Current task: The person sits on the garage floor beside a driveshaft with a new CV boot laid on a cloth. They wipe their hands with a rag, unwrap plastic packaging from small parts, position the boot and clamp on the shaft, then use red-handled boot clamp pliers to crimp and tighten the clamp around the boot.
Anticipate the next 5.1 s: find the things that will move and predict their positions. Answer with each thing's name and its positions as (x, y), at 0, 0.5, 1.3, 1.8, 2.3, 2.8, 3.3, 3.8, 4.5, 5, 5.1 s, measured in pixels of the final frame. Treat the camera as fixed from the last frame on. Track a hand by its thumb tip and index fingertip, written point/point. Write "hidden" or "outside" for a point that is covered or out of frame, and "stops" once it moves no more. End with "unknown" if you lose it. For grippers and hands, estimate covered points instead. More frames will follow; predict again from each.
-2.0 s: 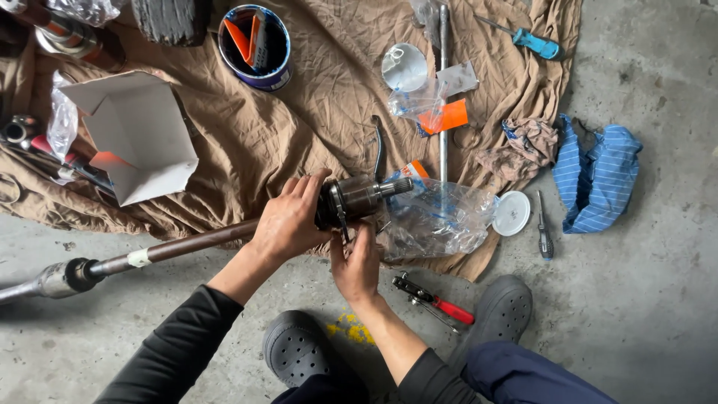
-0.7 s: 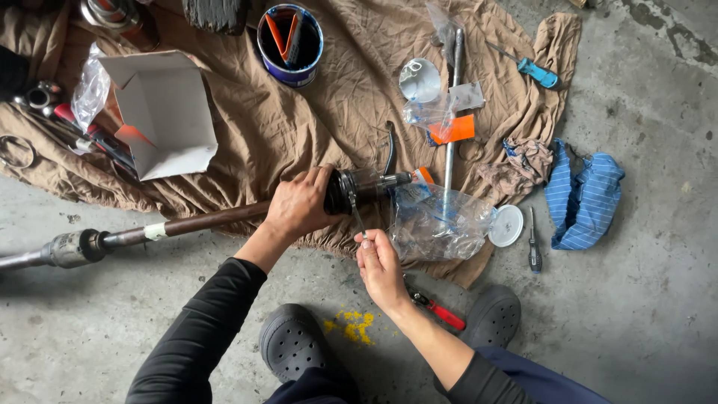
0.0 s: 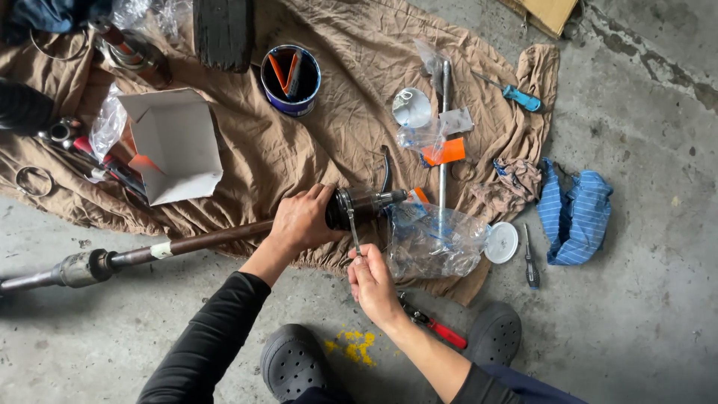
driveshaft with black CV boots: (205, 240) (203, 232) (208, 234) (214, 234) (214, 226) (194, 227) (202, 218) (204, 217) (202, 223) (226, 225) (226, 225)
metal boot clamp band: (352, 224) (354, 219) (353, 217) (357, 223) (355, 206) (337, 191) (351, 200) (352, 200) (346, 204) (338, 203) (341, 206)
left hand: (346, 235)/(331, 183) (341, 224)/(325, 173) (339, 230)/(322, 172) (344, 214)/(332, 184) (336, 226)/(328, 172) (336, 218)/(325, 169) (341, 204)/(331, 157) (338, 177)/(323, 157) (333, 170)/(317, 163) (349, 236)/(340, 233) (352, 246)/(353, 253)
right hand: (357, 259)/(350, 258) (367, 259)/(360, 258) (365, 256)/(355, 258) (360, 271)/(353, 273) (374, 231)/(363, 236) (366, 194)/(358, 198) (375, 252)/(369, 257) (376, 250)/(371, 258) (368, 263)/(369, 275) (358, 269)/(355, 278) (358, 269)/(352, 277)

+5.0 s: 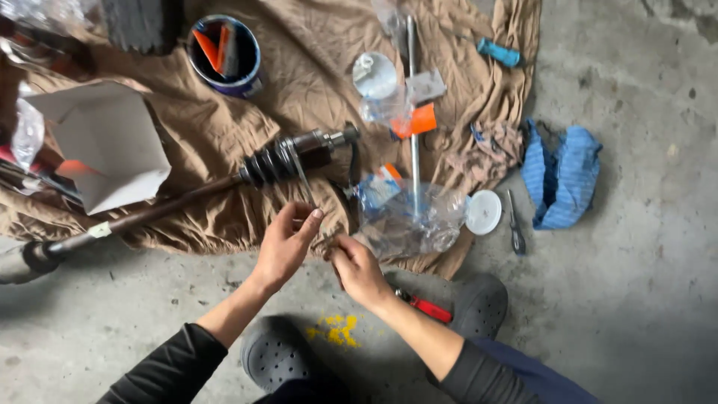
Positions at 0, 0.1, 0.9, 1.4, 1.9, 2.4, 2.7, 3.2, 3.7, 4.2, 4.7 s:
metal boot clamp band: (301, 176) (306, 181) (306, 193) (302, 182) (305, 179) (310, 178) (313, 170) (304, 177) (264, 223) stops
blue striped rag: (561, 176) (561, 176) (561, 176) (561, 176) (561, 176) (561, 176) (561, 176) (572, 177) (633, 233) outside (543, 183)
left hand: (318, 212)/(309, 209) (322, 222)/(325, 228) (332, 223)/(329, 226) (324, 221)/(324, 221) (333, 221)/(329, 226) (335, 226)/(326, 228) (335, 228)/(329, 230) (325, 227)/(316, 231) (331, 332)/(327, 277) (649, 307)/(658, 302) (440, 256)/(469, 209)
right hand: (331, 246)/(328, 255) (331, 246)/(326, 254) (379, 285)/(380, 281) (335, 229)/(330, 227) (332, 222)/(325, 227) (341, 231)/(335, 233) (367, 230)/(369, 224) (546, 212)/(565, 198) (696, 205)/(678, 213) outside/(712, 243) (529, 159)/(524, 160)

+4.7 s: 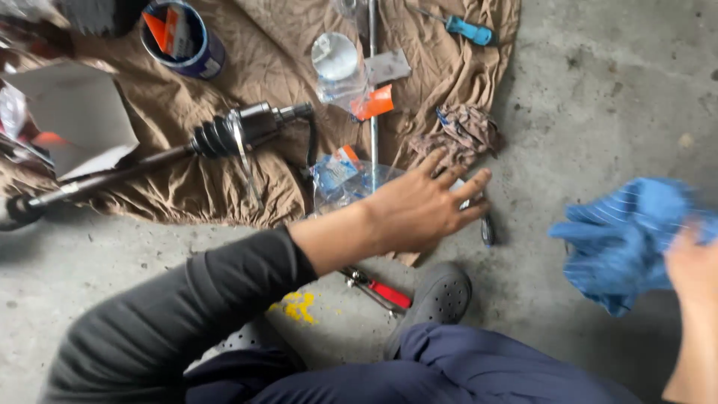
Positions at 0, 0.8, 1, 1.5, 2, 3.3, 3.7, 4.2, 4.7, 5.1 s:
metal boot clamp band: (245, 157) (245, 157) (245, 157) (245, 157) (245, 157) (245, 157) (357, 123) (356, 122) (365, 128) (373, 132)
blue striped rag: (634, 239) (637, 364) stops
red-handled boot clamp pliers: (376, 288) (383, 289) (336, 280) (196, 210) (158, 167) (235, 235) (129, 139) (141, 134) (160, 134) (183, 141)
left hand: (461, 237)/(509, 206) (485, 213)/(498, 184) (340, 294)/(349, 281) (324, 203)/(335, 193) (329, 205)/(331, 191) (371, 198)/(369, 204) (380, 169)/(394, 175) (384, 174)/(394, 172) (386, 178)/(394, 177) (389, 178)/(395, 177)
right hand: (639, 216)/(635, 218) (417, 313)/(431, 304) (391, 308)/(404, 303) (341, 204)/(343, 204) (335, 200)/(342, 204) (355, 283)/(369, 253) (362, 287)/(369, 255) (372, 285)/(378, 254) (373, 279)/(384, 246) (377, 273)/(384, 241)

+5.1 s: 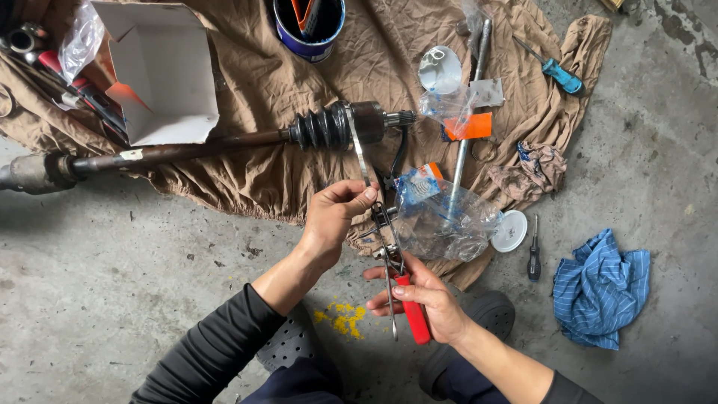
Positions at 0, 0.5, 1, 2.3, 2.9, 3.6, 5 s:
red-handled boot clamp pliers: (398, 272) (388, 259) (385, 251) (380, 259) (373, 259) stops
left hand: (372, 192)/(375, 188) (369, 187)/(372, 188) (369, 206)/(368, 182) (323, 246)/(320, 247) (344, 259)/(340, 251) (327, 264)/(323, 264) (358, 250)/(351, 248)
right hand: (398, 286)/(382, 252) (386, 275)/(372, 237) (384, 262)/(377, 232) (379, 263)/(366, 245) (357, 266)/(360, 252) (367, 263)/(368, 242) (367, 266)/(361, 243)

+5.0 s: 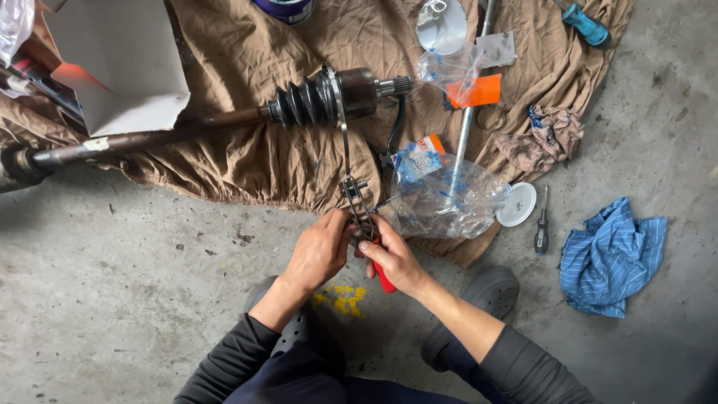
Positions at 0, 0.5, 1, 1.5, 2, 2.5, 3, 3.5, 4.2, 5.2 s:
metal boot clamp band: (342, 123) (342, 123) (342, 123) (342, 123) (341, 116) (342, 109) (344, 107) (337, 115) stops
red-handled boot clamp pliers: (368, 233) (370, 235) (367, 235) (340, 238) (337, 224) (336, 218) (337, 218) (331, 215) (334, 214) (337, 203)
left hand: (352, 228)/(346, 224) (353, 220)/(346, 229) (349, 203)/(355, 200) (342, 213)/(342, 212) (345, 209)/(339, 206) (343, 207)/(338, 203) (342, 206)/(336, 202) (336, 201)/(331, 195) (319, 201)/(335, 189) (324, 197)/(337, 188)
right hand: (363, 243)/(357, 218) (366, 234)/(357, 219) (371, 231)/(358, 223) (364, 158)/(368, 150) (340, 138)/(349, 141) (341, 133)/(346, 140) (340, 130)/(345, 137) (331, 146)/(339, 153) (337, 187)/(333, 170) (334, 193)/(334, 168)

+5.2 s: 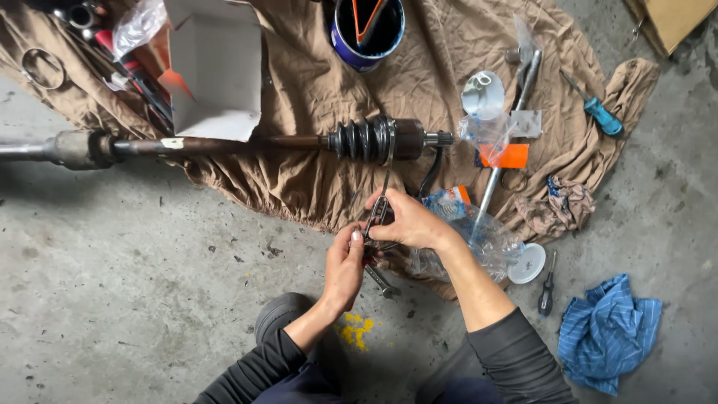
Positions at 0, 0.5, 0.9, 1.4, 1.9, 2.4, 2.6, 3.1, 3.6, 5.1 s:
metal boot clamp band: (389, 160) (389, 160) (386, 163) (389, 163) (388, 164) (387, 168) (387, 170) (385, 175) (389, 172) (394, 169)
red-handled boot clamp pliers: (368, 239) (368, 242) (364, 241) (368, 242) (368, 243) (367, 246) (366, 246) (369, 243) (369, 247) (378, 251)
left hand: (358, 231)/(369, 224) (359, 231)/(369, 220) (364, 235)/(367, 222) (355, 233)/(370, 225) (361, 235)/(370, 232) (372, 242)/(370, 236) (370, 242)/(368, 239) (368, 244)/(371, 242) (356, 247)/(376, 239) (371, 248)/(371, 242)
right hand: (369, 230)/(371, 206) (379, 225)/(370, 208) (375, 206)/(370, 195) (383, 198)/(390, 199) (384, 203)/(388, 205) (382, 195)/(387, 195) (382, 196)/(386, 197) (370, 229)/(368, 217) (376, 227)/(370, 210) (382, 228)/(382, 205)

